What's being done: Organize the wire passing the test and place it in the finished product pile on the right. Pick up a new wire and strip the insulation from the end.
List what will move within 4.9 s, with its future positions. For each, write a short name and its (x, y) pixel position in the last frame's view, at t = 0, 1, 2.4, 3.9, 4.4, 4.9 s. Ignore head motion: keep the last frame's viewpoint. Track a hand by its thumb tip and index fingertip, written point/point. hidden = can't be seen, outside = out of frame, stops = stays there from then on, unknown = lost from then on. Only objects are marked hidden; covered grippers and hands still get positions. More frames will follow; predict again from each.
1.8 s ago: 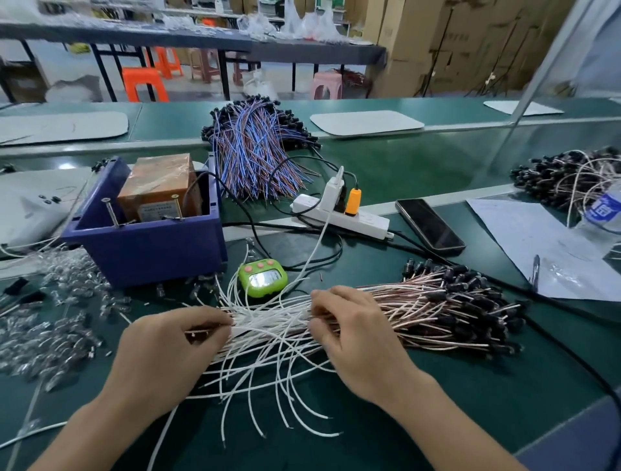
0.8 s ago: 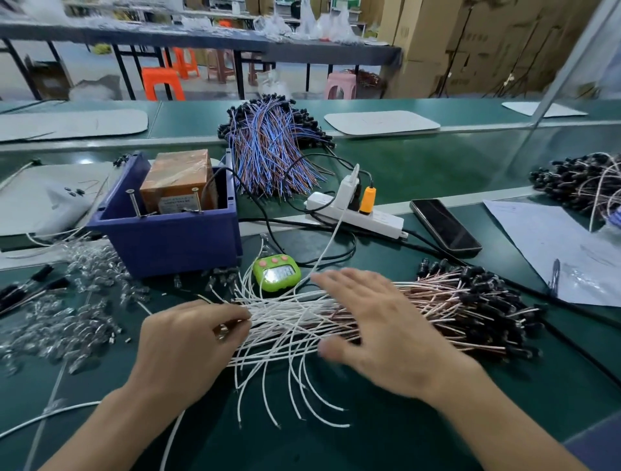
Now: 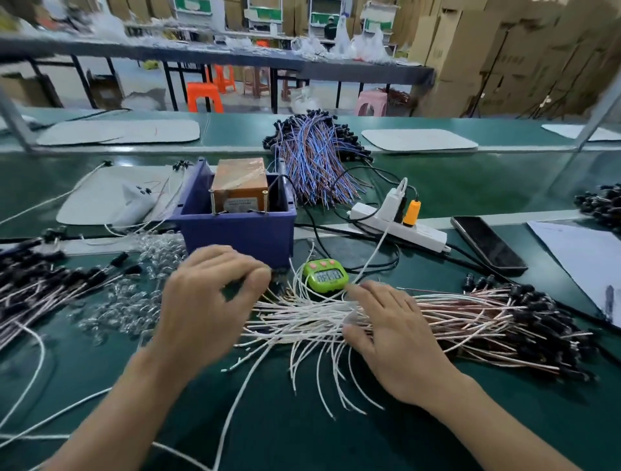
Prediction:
white and brown wire with black socket: hidden (12, 312) (234, 237) (288, 262) (299, 260) (318, 265)
left hand: (266, 267)/(270, 272) outside/(6, 311) (207, 249)/(216, 250) (239, 272)/(238, 262) (203, 259)/(198, 256) (146, 237)/(188, 275)
right hand: (345, 321)/(344, 290) (52, 312)/(10, 307) (244, 222)/(245, 237) (300, 243)/(295, 255) (316, 245)/(310, 259) (323, 241)/(315, 256)

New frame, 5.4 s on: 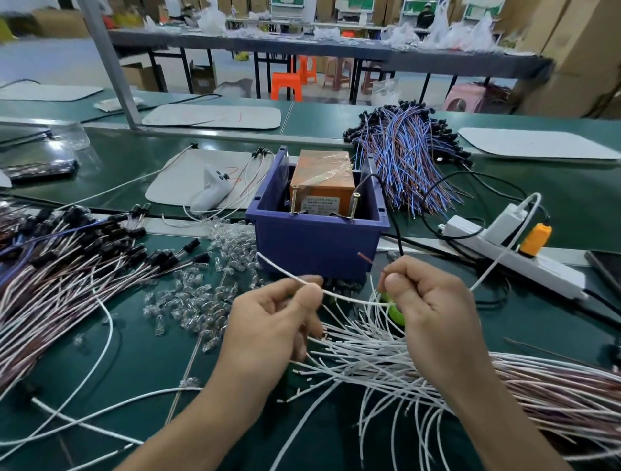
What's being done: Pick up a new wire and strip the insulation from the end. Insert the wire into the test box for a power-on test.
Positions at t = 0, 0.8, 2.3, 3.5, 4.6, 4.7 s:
white and brown wire with black socket: (380, 304) (361, 322) (363, 259) (361, 269) (355, 278) (354, 278)
left hand: (318, 288)/(324, 279) (282, 247)/(281, 247) (260, 226)/(258, 239) (259, 225)/(256, 240) stops
right hand: (389, 277)/(381, 291) (387, 223)/(375, 223) (374, 213)/(381, 219) (373, 206)/(381, 219) (372, 206)/(379, 212) (372, 205)/(380, 213)

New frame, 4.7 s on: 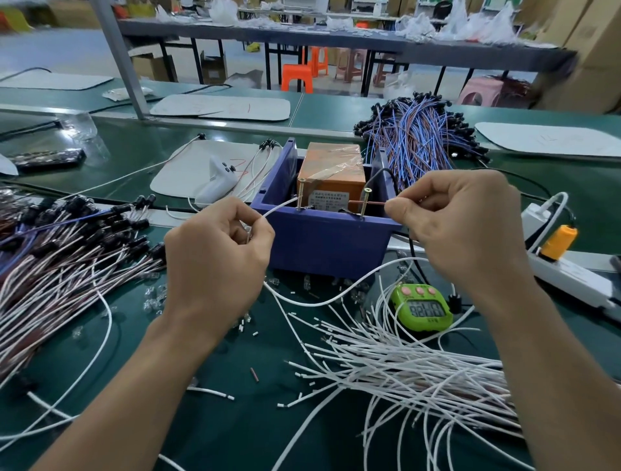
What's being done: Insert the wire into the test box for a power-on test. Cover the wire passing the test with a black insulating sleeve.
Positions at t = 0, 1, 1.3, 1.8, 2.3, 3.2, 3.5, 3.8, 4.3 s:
white and brown wire with black socket: (363, 279) (364, 279) (362, 278) (361, 279) (368, 286) (364, 297) (431, 265) (461, 294) (544, 287)
left hand: (260, 217)/(258, 233) (259, 217)/(258, 233) (259, 216)/(257, 233) (256, 215)/(255, 232) (266, 228)/(265, 241) (217, 182)/(276, 205) (393, 307)/(400, 288) (384, 337)/(394, 319) (368, 326)/(378, 301)
right hand: (384, 201)/(393, 211) (382, 198)/(401, 220) (383, 198)/(400, 221) (382, 200)/(402, 224) (367, 211)/(386, 232) (385, 159)/(353, 232) (572, 116)/(562, 205) (558, 206)/(551, 249) (376, 305)/(351, 278)

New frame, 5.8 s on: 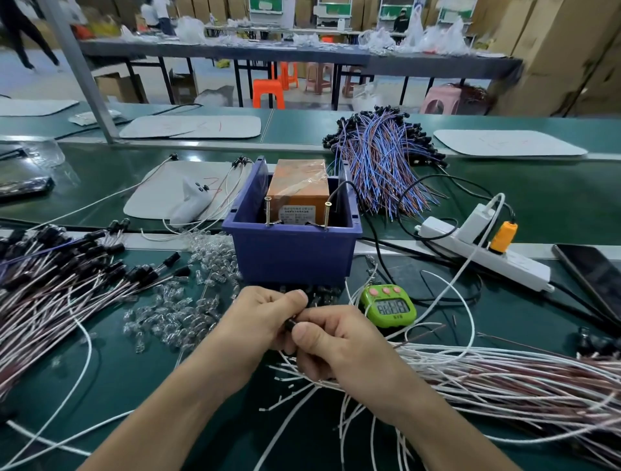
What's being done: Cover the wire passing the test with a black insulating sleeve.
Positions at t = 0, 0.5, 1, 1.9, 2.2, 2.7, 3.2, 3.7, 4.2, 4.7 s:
white and brown wire with black socket: (456, 291) (464, 291) (469, 285) (471, 289) (471, 290) stops
left hand: (306, 290)/(294, 336) (309, 288)/(292, 334) (277, 274)/(261, 315) (296, 303)/(311, 290) (256, 289)/(281, 283) (202, 280)/(200, 255) (274, 290)/(268, 277) (302, 306)/(319, 284) (216, 276)/(219, 255) (208, 272)/(216, 267)
right hand: (291, 327)/(290, 355) (300, 326)/(307, 356) (305, 333)/(318, 359) (299, 350)/(317, 373) (296, 351)/(312, 375) (298, 347)/(312, 373) (296, 349)/(312, 373) (297, 350)/(316, 374) (297, 355)/(313, 377) (311, 319)/(310, 342)

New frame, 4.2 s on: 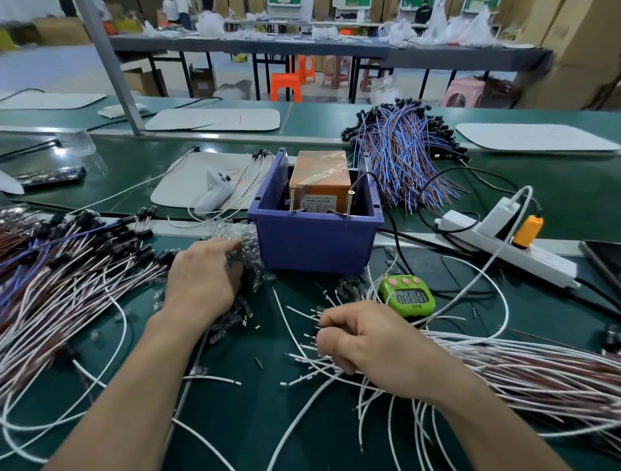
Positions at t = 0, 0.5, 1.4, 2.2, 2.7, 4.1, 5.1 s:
white and brown wire with black socket: (490, 280) (490, 281) (493, 286) (492, 304) (511, 324) (575, 364) (577, 372)
small clear bulb: hidden hidden (338, 284) (356, 296) (344, 298) hidden (342, 287)
left hand: (238, 262)/(242, 243) (231, 258)/(238, 254) (344, 276)/(337, 264) (356, 307)/(355, 286) (345, 304)/(348, 288) (350, 324)/(339, 306) (346, 280)/(347, 283)
right hand: (318, 337)/(334, 359) (332, 304)/(330, 326) (336, 310)/(337, 289) (355, 330)/(355, 300) (344, 314)/(338, 294) (343, 316)/(328, 302) (343, 307)/(344, 322)

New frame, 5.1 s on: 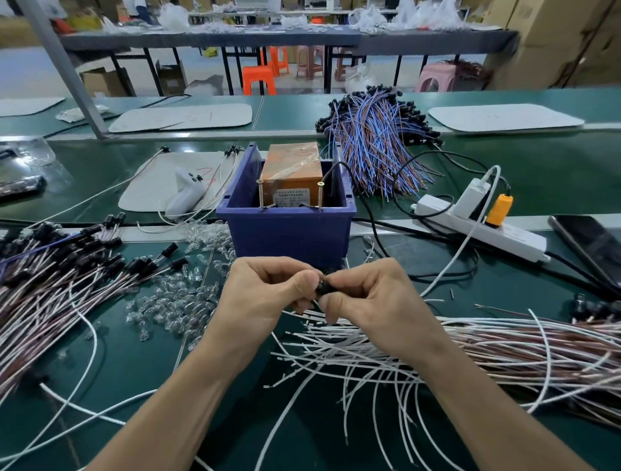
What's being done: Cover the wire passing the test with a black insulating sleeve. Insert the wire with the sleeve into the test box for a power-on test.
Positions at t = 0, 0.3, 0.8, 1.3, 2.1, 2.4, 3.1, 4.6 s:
white and brown wire with black socket: (545, 345) (352, 268) (364, 211) (344, 276) (359, 225) (327, 259) (347, 215) (334, 288)
small clear bulb: (318, 282) (359, 210) (470, 120) hidden hidden hidden hidden hidden
left hand: (320, 274)/(322, 277) (329, 268)/(342, 260) (295, 247)/(314, 242) (329, 276)/(342, 264) (178, 230)/(186, 221) (185, 225)/(202, 211) (191, 219)/(236, 219) (250, 229)/(247, 197)
right hand: (321, 301)/(323, 316) (348, 233)/(338, 244) (455, 130)/(445, 134) (336, 283)/(299, 257) (397, 233)/(381, 227) (348, 257)/(335, 263) (373, 220)/(358, 230) (348, 203)/(354, 209)

